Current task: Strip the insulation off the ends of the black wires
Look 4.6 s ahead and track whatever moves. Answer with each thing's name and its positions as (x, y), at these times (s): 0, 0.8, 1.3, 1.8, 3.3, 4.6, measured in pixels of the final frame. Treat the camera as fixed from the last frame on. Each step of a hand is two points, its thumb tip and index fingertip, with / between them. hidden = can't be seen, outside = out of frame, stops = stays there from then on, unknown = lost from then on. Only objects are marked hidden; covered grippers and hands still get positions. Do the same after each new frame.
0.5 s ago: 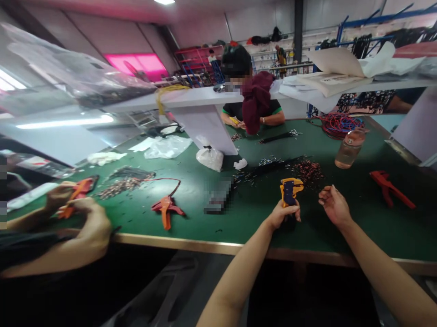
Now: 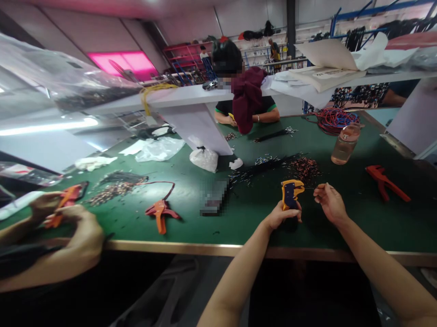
yellow and blue wire stripper: (290, 195) (293, 199) (274, 187) (279, 188) (282, 191) (291, 195)
short black wire: (330, 187) (330, 188) (336, 186) (330, 205) (321, 224) (330, 187)
left hand: (300, 213)/(300, 210) (304, 210)/(297, 217) (288, 199)/(288, 196) (294, 203)/(293, 194) (297, 200)/(293, 202) (299, 215)/(302, 209)
right hand: (326, 184)/(320, 187) (326, 183)/(320, 188) (333, 180)/(326, 184) (316, 197)/(307, 197) (304, 208)/(294, 205) (326, 183)/(319, 189)

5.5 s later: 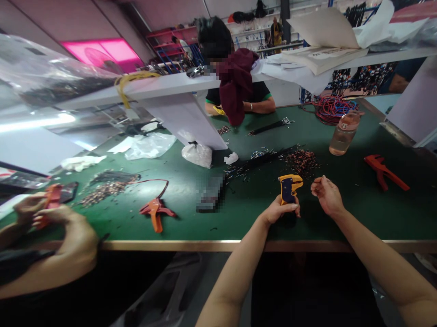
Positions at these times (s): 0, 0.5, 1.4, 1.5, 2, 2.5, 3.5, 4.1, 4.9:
yellow and blue wire stripper: (288, 191) (290, 192) (277, 183) (278, 183) (281, 184) (280, 185) (284, 185) (289, 189) (290, 192)
short black wire: (326, 180) (329, 180) (325, 206) (324, 209) (320, 215) (319, 216) (335, 181) (327, 179) (327, 180)
left hand: (300, 207)/(297, 208) (304, 202)/(296, 208) (294, 195)/(290, 189) (295, 196)/(291, 189) (296, 197)/(294, 193) (295, 194)/(291, 196) (291, 201)/(297, 195) (298, 208)/(301, 202) (303, 203)/(296, 208)
right hand: (322, 176)/(316, 182) (324, 175)/(317, 181) (305, 197)/(299, 195) (303, 198)/(296, 197) (299, 201)/(292, 199) (300, 201)/(291, 199) (330, 173)/(321, 180) (322, 176)/(315, 182) (321, 175)/(314, 182)

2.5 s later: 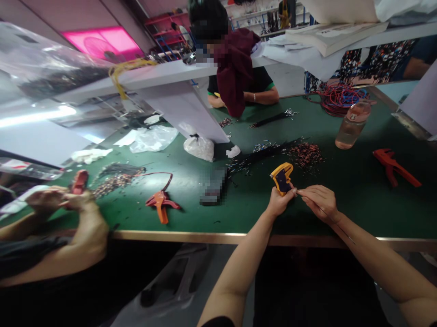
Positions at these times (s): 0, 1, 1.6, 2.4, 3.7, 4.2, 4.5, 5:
yellow and blue wire stripper: (283, 180) (287, 180) (292, 185) (293, 187) (283, 178) (283, 180) (283, 180) (275, 176)
short black wire: (323, 213) (341, 177) (332, 174) (332, 175) (325, 206) (325, 207) (325, 207) (332, 198)
left hand: (298, 189)/(294, 192) (294, 197)/(300, 190) (301, 204)/(304, 198) (307, 198)/(299, 204) (300, 192)/(296, 186) (299, 191)/(296, 190) (299, 190)/(295, 192) (293, 186)/(289, 186)
right hand: (303, 197)/(294, 194) (336, 169)/(326, 175) (328, 171)/(319, 177) (327, 171)/(318, 177) (304, 195)/(296, 192) (304, 195)/(295, 194) (304, 195)/(295, 193) (312, 189)/(302, 189)

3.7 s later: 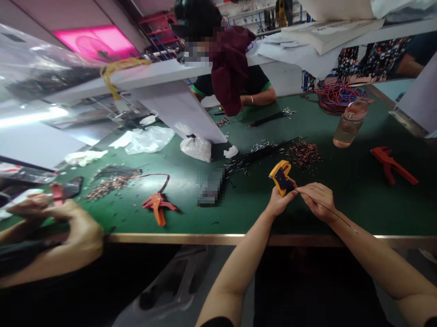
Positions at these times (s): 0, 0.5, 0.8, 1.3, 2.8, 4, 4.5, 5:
short black wire: (324, 205) (323, 206) (323, 206) (330, 197) (320, 181) (316, 181) (313, 185) (334, 176)
left hand: (298, 191)/(295, 186) (297, 190)/(294, 190) (298, 189)/(294, 191) (291, 185)/(287, 186) (288, 188)/(293, 176) (289, 188)/(293, 178) (288, 190)/(293, 179) (291, 194)/(295, 181)
right hand: (302, 194)/(294, 192) (302, 194)/(294, 193) (302, 194)/(293, 193) (310, 188)/(300, 188) (307, 180)/(302, 181) (303, 180)/(302, 188) (301, 182)/(297, 182) (323, 169)/(318, 173)

